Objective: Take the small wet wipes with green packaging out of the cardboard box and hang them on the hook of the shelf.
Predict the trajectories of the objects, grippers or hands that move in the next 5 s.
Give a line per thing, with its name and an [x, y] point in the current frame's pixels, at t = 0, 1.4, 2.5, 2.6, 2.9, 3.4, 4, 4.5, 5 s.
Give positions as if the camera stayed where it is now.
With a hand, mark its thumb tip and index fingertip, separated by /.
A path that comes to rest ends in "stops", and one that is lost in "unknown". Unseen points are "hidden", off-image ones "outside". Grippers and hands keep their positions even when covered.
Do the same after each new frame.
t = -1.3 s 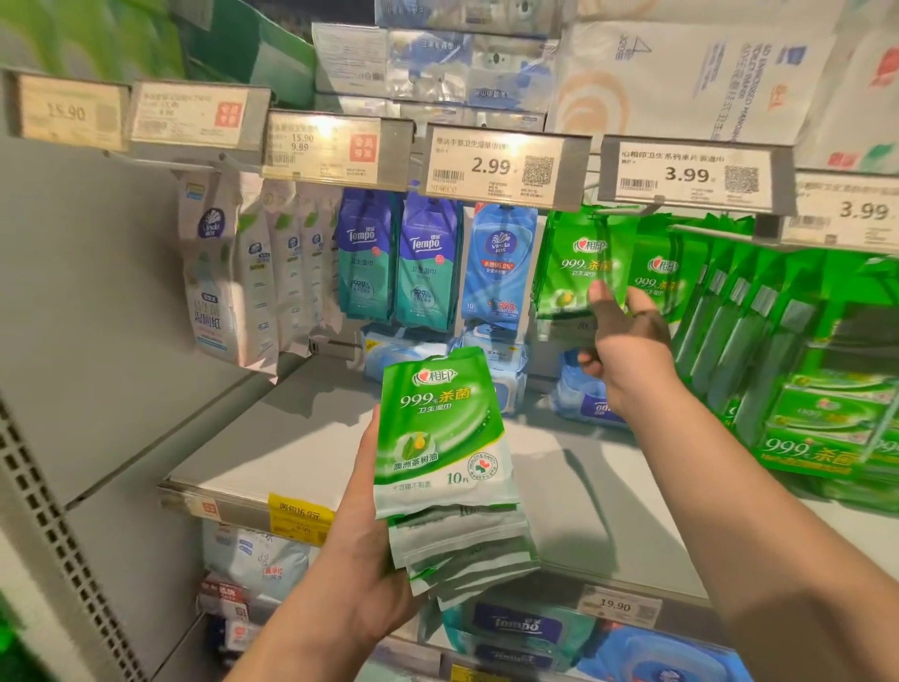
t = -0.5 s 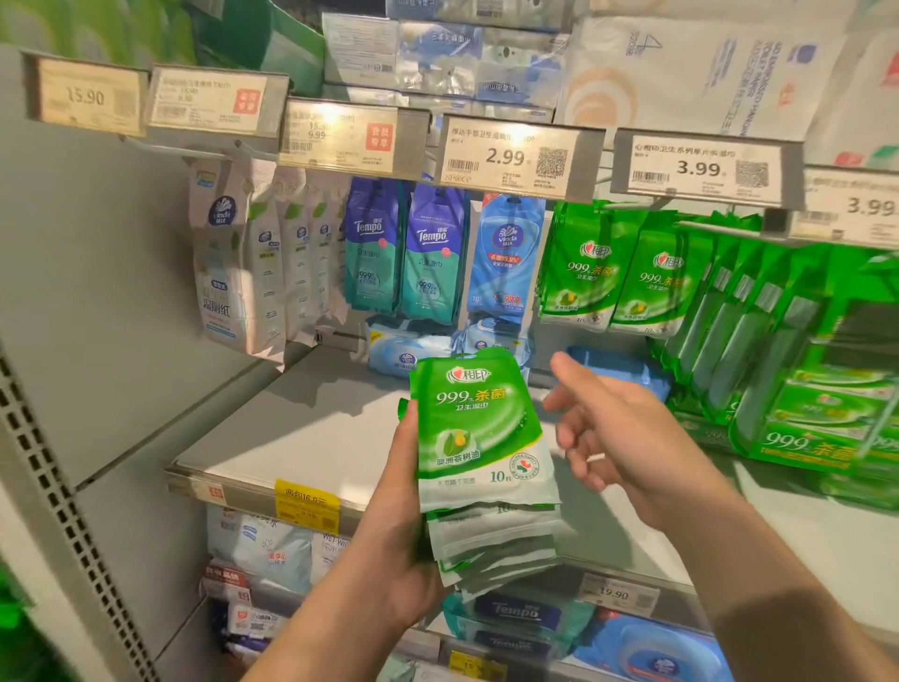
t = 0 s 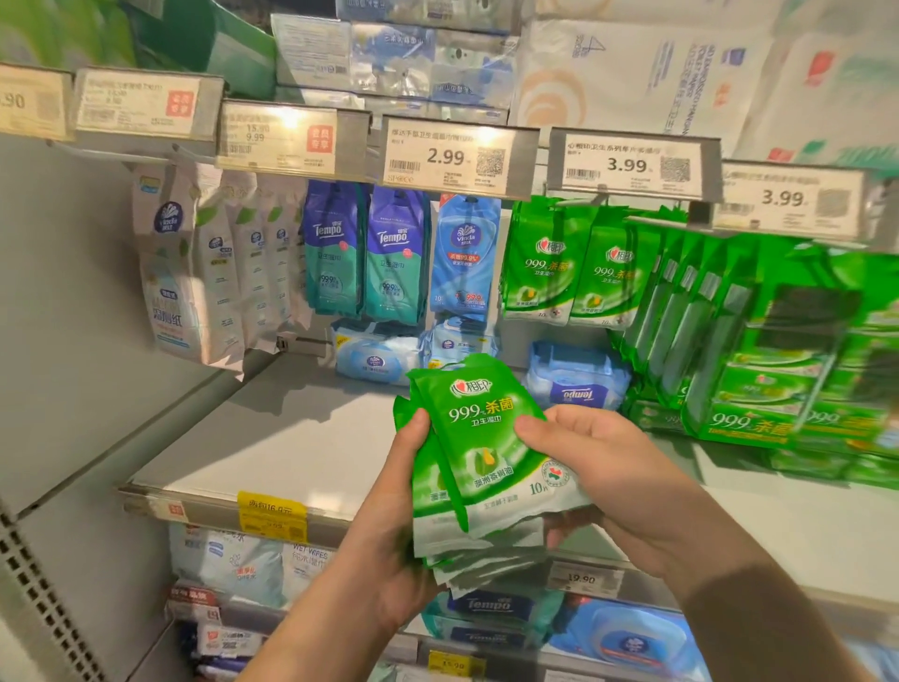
stack of green wet wipes packs: [452, 492] [477, 461] [454, 458] [456, 458] [462, 457] [477, 493] [501, 492] [524, 459] [523, 439]
green wet wipes pack: [494, 443] [693, 328] [626, 274] stops
green wet wipes pack: hidden hidden hidden hidden hidden [500, 465] [556, 453] [698, 353] [716, 321]
left hand: [432, 410]/[502, 432] [442, 400]/[500, 419] [417, 404]/[476, 418] [418, 403]/[476, 420] [422, 401]/[483, 421] [455, 419]/[517, 443] [501, 430]/[548, 443] [523, 430]/[541, 430] [518, 408]/[541, 410]
right hand: [502, 422]/[517, 462] [698, 365]/[707, 367] [625, 328]/[626, 328] [624, 345]/[623, 334] [602, 370]/[595, 371] [501, 453]/[527, 450] [576, 441]/[569, 489] [726, 398]/[683, 419] [740, 366]/[708, 403]

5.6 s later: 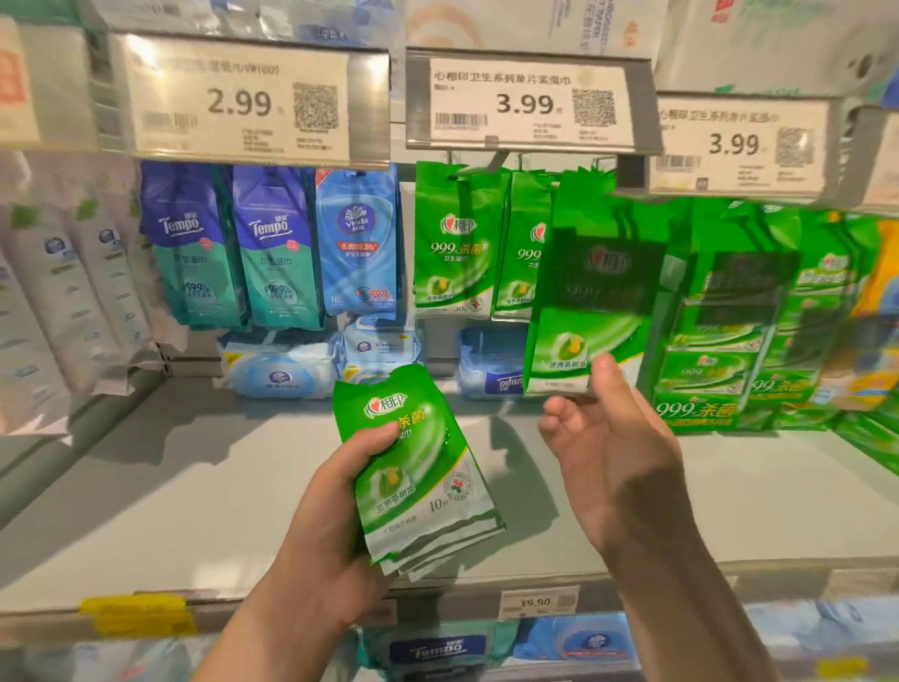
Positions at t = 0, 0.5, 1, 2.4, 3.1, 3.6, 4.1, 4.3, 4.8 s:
stack of green wet wipes packs: [414, 467] [387, 478] [386, 495] [359, 524] [348, 531] [339, 537] [336, 532] [329, 532] [324, 529]
green wet wipes pack: [593, 288] [557, 255] [542, 257] stops
green wet wipes pack: hidden hidden hidden [349, 519] hidden hidden [401, 274] [401, 266] [403, 263]
left hand: [408, 434]/[436, 423] [380, 448]/[415, 439] [375, 459]/[412, 446] [378, 490]/[403, 476] [366, 505]/[391, 497] [355, 512]/[379, 501] [354, 510]/[380, 500] [345, 510]/[369, 504] [335, 504]/[359, 491]
right hand: [594, 362]/[590, 368] [562, 307]/[560, 319] [536, 373]/[537, 382] [479, 464]/[471, 480] [565, 347]/[555, 354] [537, 349]/[530, 352] [489, 297]/[500, 298] [479, 300]/[488, 304] [489, 303]/[472, 313]

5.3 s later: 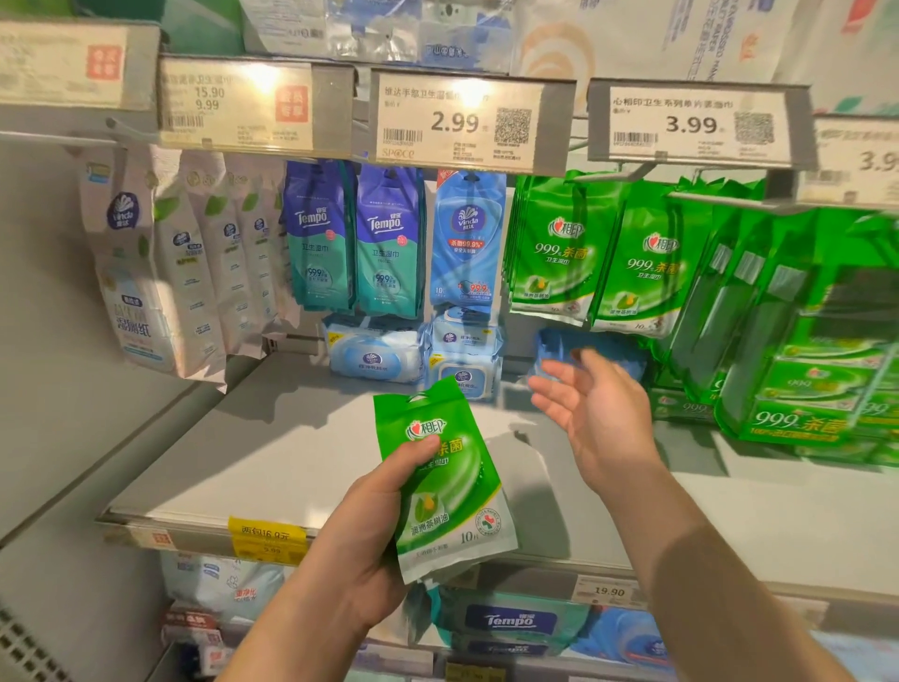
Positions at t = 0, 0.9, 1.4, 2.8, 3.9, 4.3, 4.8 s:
stack of green wet wipes packs: [444, 478] [461, 485] [466, 459] [452, 455] [466, 469] [479, 479] [491, 477]
green wet wipes pack: hidden [505, 488] [597, 350] [579, 264] [566, 250] stops
green wet wipes pack: hidden hidden hidden hidden hidden [511, 462] [648, 388]
left hand: [454, 447]/[479, 459] [493, 446]/[500, 450] [485, 459]/[485, 445] [453, 460]/[464, 448] [472, 474]/[469, 455] [512, 476]/[502, 455] [495, 458]/[506, 453]
right hand: [578, 355]/[570, 359] [539, 477]/[531, 495] [629, 404]/[627, 389] [605, 308]/[599, 316] [545, 413]/[537, 429] [517, 495]/[568, 528] [665, 445]/[659, 458]

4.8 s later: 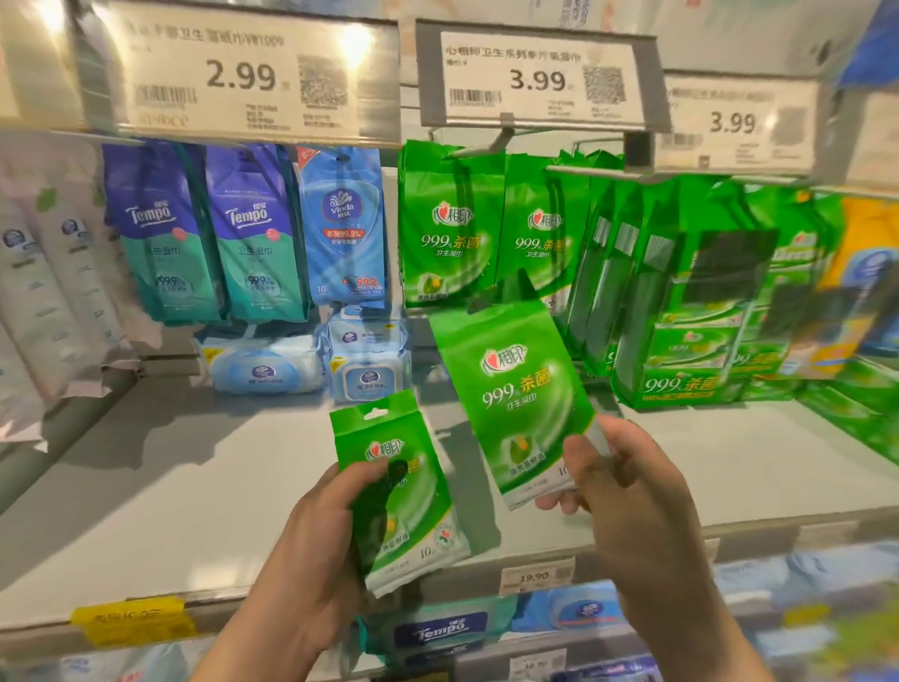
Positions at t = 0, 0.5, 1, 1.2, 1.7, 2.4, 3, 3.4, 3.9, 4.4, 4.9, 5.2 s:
stack of green wet wipes packs: [398, 492] [409, 489] [407, 500] [409, 502] [398, 511] [405, 511] [470, 444] [558, 388] [652, 298] [632, 291] [675, 290] [641, 295]
green wet wipes pack: [520, 401] [686, 300] [647, 295] [615, 284] [569, 244] stops
left hand: [398, 472]/[414, 460] [396, 464]/[406, 478] [395, 468]/[405, 488] [397, 472]/[408, 488] [387, 476]/[409, 477] [405, 517]/[405, 477] [467, 452]/[466, 400] [550, 439]/[546, 391] [619, 395]/[603, 409] [598, 369]/[623, 378] [635, 387]/[601, 404] [617, 373]/[607, 384]
right hand: [565, 432]/[560, 447] [698, 384]/[684, 397] [646, 390]/[615, 382] [621, 360]/[610, 366] [585, 299]/[583, 315] [584, 359]/[565, 357] [535, 496]/[512, 507] [594, 466]/[580, 472] [697, 391]/[645, 401] [678, 382]/[641, 399] [706, 391]/[677, 384] [673, 385]/[642, 386]

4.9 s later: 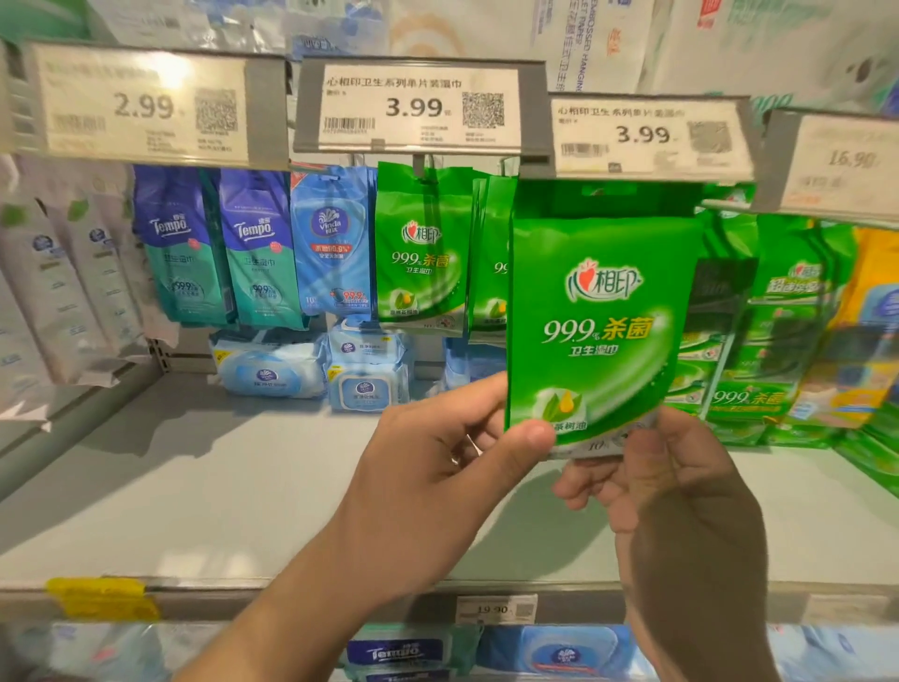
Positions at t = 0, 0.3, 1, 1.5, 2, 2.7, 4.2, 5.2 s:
stack of green wet wipes packs: [597, 316] [578, 320] [528, 263] [522, 268] [522, 268] hidden hidden hidden
left hand: [543, 416]/[532, 431] [542, 400]/[545, 411] [513, 318]/[494, 356] [509, 369]/[495, 380] [421, 468]/[405, 442] unknown
right hand: [640, 427]/[603, 417] [620, 419]/[587, 416] [542, 343]/[541, 354] [552, 371]/[525, 371] [487, 444]/[463, 438] outside unknown

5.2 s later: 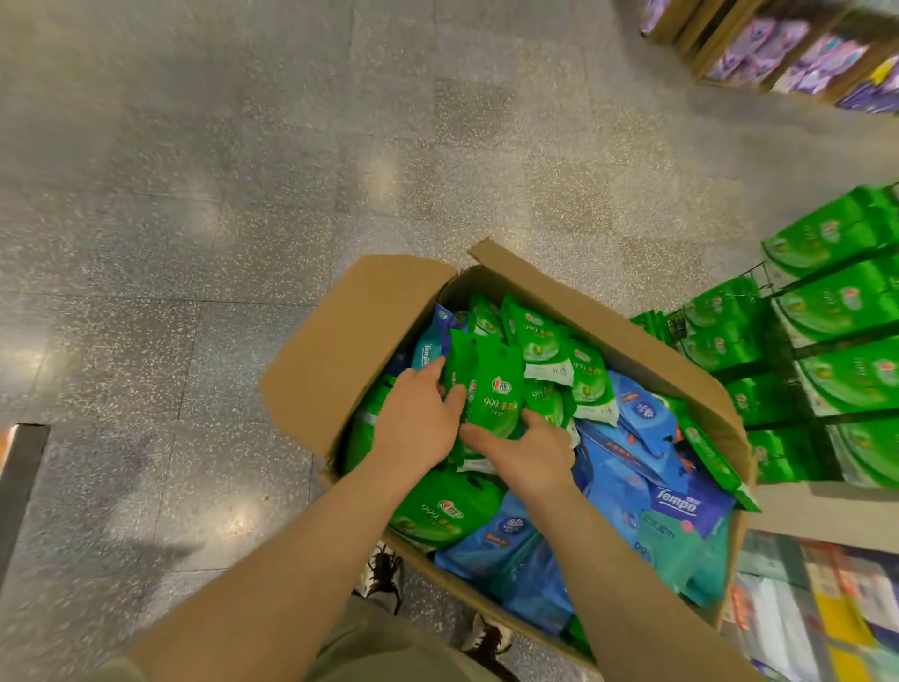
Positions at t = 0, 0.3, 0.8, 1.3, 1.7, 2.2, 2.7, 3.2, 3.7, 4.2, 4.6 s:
green wet wipes pack: [461, 380] [468, 380] [457, 374] [348, 410] [260, 432] [325, 462] hidden hidden hidden hidden hidden
green wet wipes pack: [493, 401] [504, 407] [532, 401] [389, 427] [305, 450] [342, 473] hidden hidden hidden hidden hidden
green wet wipes pack: [442, 509] [442, 509] [442, 509] [442, 509] [433, 518] [387, 471] [278, 493] [240, 501] [261, 498] [370, 460] [401, 468]
green wet wipes pack: [365, 422] [365, 422] [365, 422] [365, 422] [365, 422] [365, 422] [365, 422] [365, 432] [374, 429] [398, 425] [446, 446]
left hand: [462, 386]/[454, 371] [475, 383]/[451, 382] [439, 364]/[434, 363] [380, 403]/[392, 397] [260, 414]/[308, 415] [318, 426]/[346, 420] [258, 473]/[294, 460] [204, 482]/[254, 462] [232, 480]/[267, 458] [368, 428]/[372, 411] [368, 392]/[436, 408]
right hand: [453, 421]/[503, 416] [502, 424]/[522, 428] [549, 430]/[563, 405] [480, 446]/[493, 436] [425, 549]/[452, 534] [371, 435]/[390, 425] [393, 439]/[399, 463] [342, 443]/[372, 464] [365, 434]/[393, 433] [361, 440]/[401, 438] [426, 449]/[479, 383]

